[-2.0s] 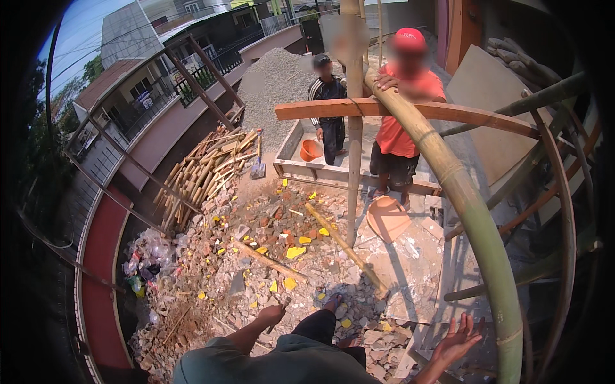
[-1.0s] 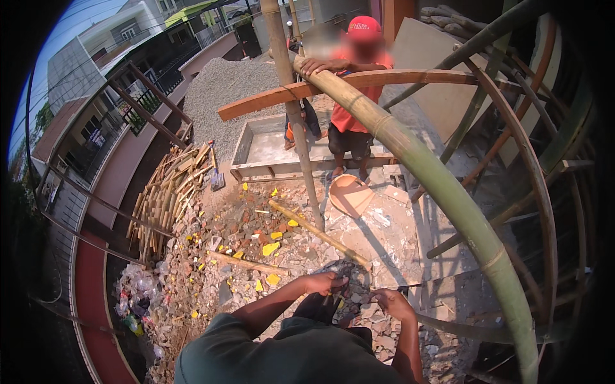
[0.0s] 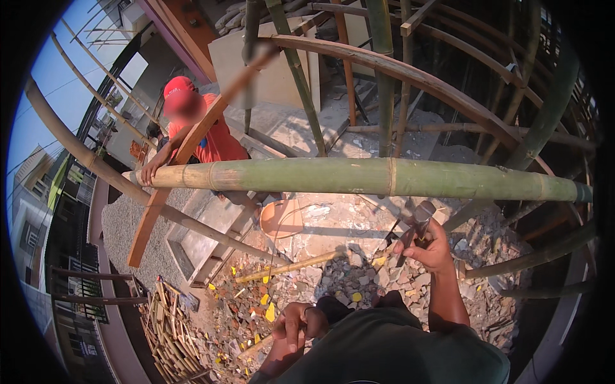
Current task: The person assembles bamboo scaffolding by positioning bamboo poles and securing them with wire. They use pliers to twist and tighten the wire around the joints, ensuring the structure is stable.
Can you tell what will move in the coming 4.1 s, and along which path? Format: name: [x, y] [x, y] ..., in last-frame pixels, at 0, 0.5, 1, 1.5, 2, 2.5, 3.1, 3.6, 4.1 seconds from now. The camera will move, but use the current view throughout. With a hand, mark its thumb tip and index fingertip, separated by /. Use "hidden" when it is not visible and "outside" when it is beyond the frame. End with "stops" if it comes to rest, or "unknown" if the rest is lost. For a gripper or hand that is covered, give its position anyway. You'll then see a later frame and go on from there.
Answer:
metal pliers with dark handles: [407, 238] [495, 292] [500, 296] [462, 297] [389, 324] [392, 325] [386, 322] [427, 308] hidden
thin tie wire: [399, 223] [421, 246] [451, 279] [386, 270] [306, 291] [255, 320] [255, 292] [259, 274] [305, 259]
left hand: [271, 328]/[288, 345] [338, 376]/[345, 375] [336, 351]/[350, 350] [343, 284]/[381, 305] [258, 265]/[286, 279] [303, 347]/[334, 338] [319, 331]/[329, 328] [318, 316]/[328, 316] [316, 307]/[328, 305]
right hand: [407, 251]/[409, 235] [540, 288]/[538, 285] [543, 275]/[538, 275] [503, 328]/[502, 329] [446, 347]/[447, 338] [453, 334]/[450, 332] [442, 345]/[434, 338] [474, 315]/[480, 320] [376, 341]/[364, 343]

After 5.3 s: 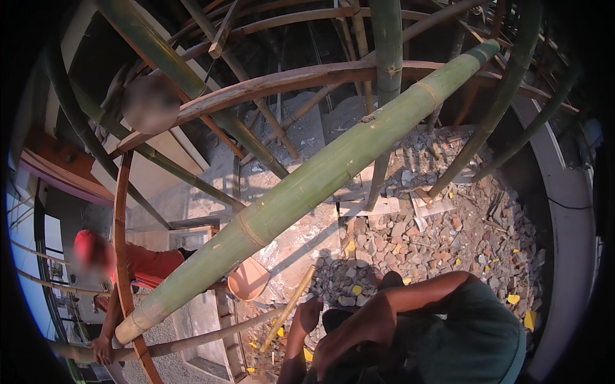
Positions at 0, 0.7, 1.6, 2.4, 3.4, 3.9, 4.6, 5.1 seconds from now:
thin tie wire: hidden hidden [305, 318] [262, 335] [268, 324] [285, 296] [293, 323] [308, 354]
left hand: [321, 298]/[320, 305] [318, 314]/[317, 317] [299, 335]/[303, 331] [271, 357]/[280, 365] [303, 371]/[318, 370] [315, 359]/[331, 351] [308, 359]/[316, 357] [301, 375]/[308, 374]
right hand: [373, 376]/[336, 379] [436, 82]/[417, 87] [317, 307]/[317, 305] [253, 309]/[262, 305] [247, 269]/[252, 267] [272, 236]/[274, 239] [276, 286]/[280, 282] [310, 328]/[312, 327]

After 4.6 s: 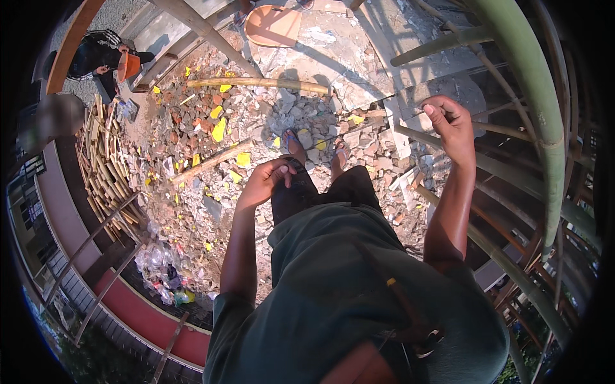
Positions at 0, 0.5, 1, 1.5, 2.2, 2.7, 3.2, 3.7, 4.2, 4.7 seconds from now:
thin tie wire: [356, 132] [282, 155] [282, 163] [333, 168] [343, 160] [330, 160] [288, 131] [213, 142] hidden hidden
left hand: [287, 166]/[293, 172] [230, 159]/[235, 164] [239, 185]/[243, 188] [285, 197]/[285, 197] [300, 189]/[296, 190] [303, 200]/[302, 200] [269, 158]/[272, 157] [205, 156]/[204, 147] [70, 310]/[71, 313] [265, 174]/[267, 172]
right hand: [425, 108]/[422, 107] [344, 150]/[340, 149] [328, 149]/[330, 154] [384, 154]/[382, 159] [392, 145]/[394, 152] [374, 128]/[375, 135] [324, 94]/[329, 99] [343, 71]/[346, 76] [349, 66]/[352, 71] outside

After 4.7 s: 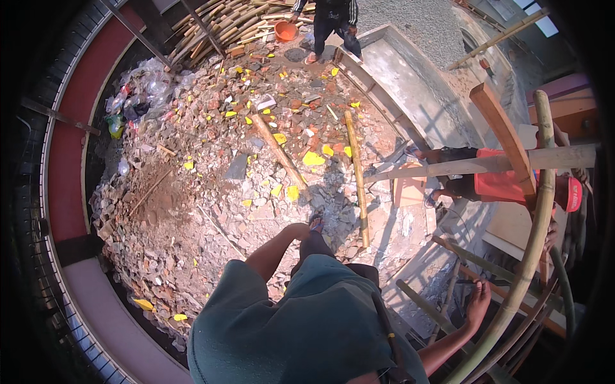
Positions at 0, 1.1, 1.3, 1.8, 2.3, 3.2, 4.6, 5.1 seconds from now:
thin tie wire: hidden [287, 232] [271, 222] hidden hidden hidden [539, 186] [526, 177]
left hand: [305, 234]/[304, 233] [268, 227]/[270, 227] [250, 213]/[255, 215] [268, 217]/[269, 219] [455, 67]/[464, 72] [481, 108]/[475, 96] [511, 146]/[514, 141] [519, 158]/[512, 154]
right hand: [476, 282]/[470, 285] [523, 298]/[520, 296] [526, 289]/[524, 286] [518, 305]/[514, 304] [513, 313]/[506, 316] [507, 311]/[499, 316] [553, 239]/[545, 240] [532, 198]/[525, 194]

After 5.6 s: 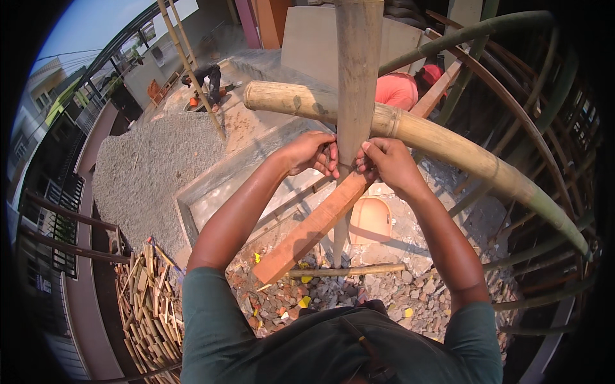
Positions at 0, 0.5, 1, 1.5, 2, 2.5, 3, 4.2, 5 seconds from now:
thin tie wire: [350, 147] [351, 152] [348, 152] [342, 151] [341, 150] [333, 146] [342, 145] [337, 152] [305, 134]
left hand: [333, 136]/[332, 156] [335, 138]/[342, 164] [336, 138]/[343, 159] [328, 136]/[340, 156] [330, 135]/[344, 151] [335, 134]/[350, 144] [339, 143]/[349, 148] [339, 159]/[341, 161] [308, 140]/[305, 149]
right hand: [364, 143]/[360, 159] [365, 146]/[368, 156] [364, 146]/[366, 156] [359, 147]/[361, 157] [351, 152]/[369, 153] [343, 155]/[345, 148] [348, 157]/[351, 147] [342, 162]/[346, 151] [317, 153]/[323, 142]

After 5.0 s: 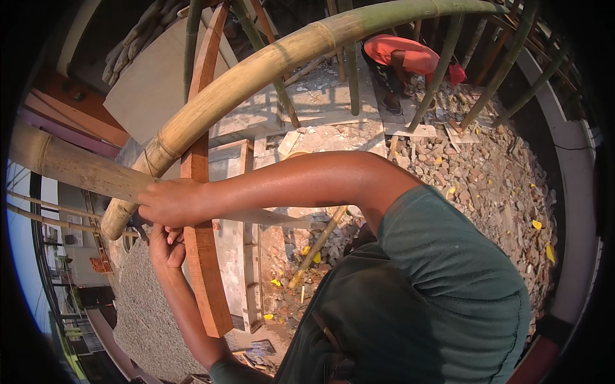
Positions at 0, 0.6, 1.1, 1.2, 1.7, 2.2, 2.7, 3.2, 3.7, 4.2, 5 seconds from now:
thin tie wire: [149, 216] [154, 209] [171, 196] [171, 194] [171, 191] [168, 192] stops
left hand: [161, 211]/[164, 219] [162, 205]/[168, 210] [170, 195]/[178, 203] [171, 194]/[179, 202] [168, 190]/[173, 199] [166, 188]/[173, 199] [169, 190]/[172, 203] [168, 194]/[172, 200] [170, 201]/[168, 204] [170, 207]/[167, 207] [162, 192]/[166, 199]
right hand: [162, 222]/[158, 211] [169, 209]/[166, 203] [179, 193]/[174, 191] [181, 191]/[175, 190] [188, 191]/[177, 191] [184, 199]/[170, 190] [178, 208]/[170, 196] [180, 201]/[172, 190] [181, 193]/[174, 184] [179, 202]/[167, 204] [176, 187]/[169, 200]

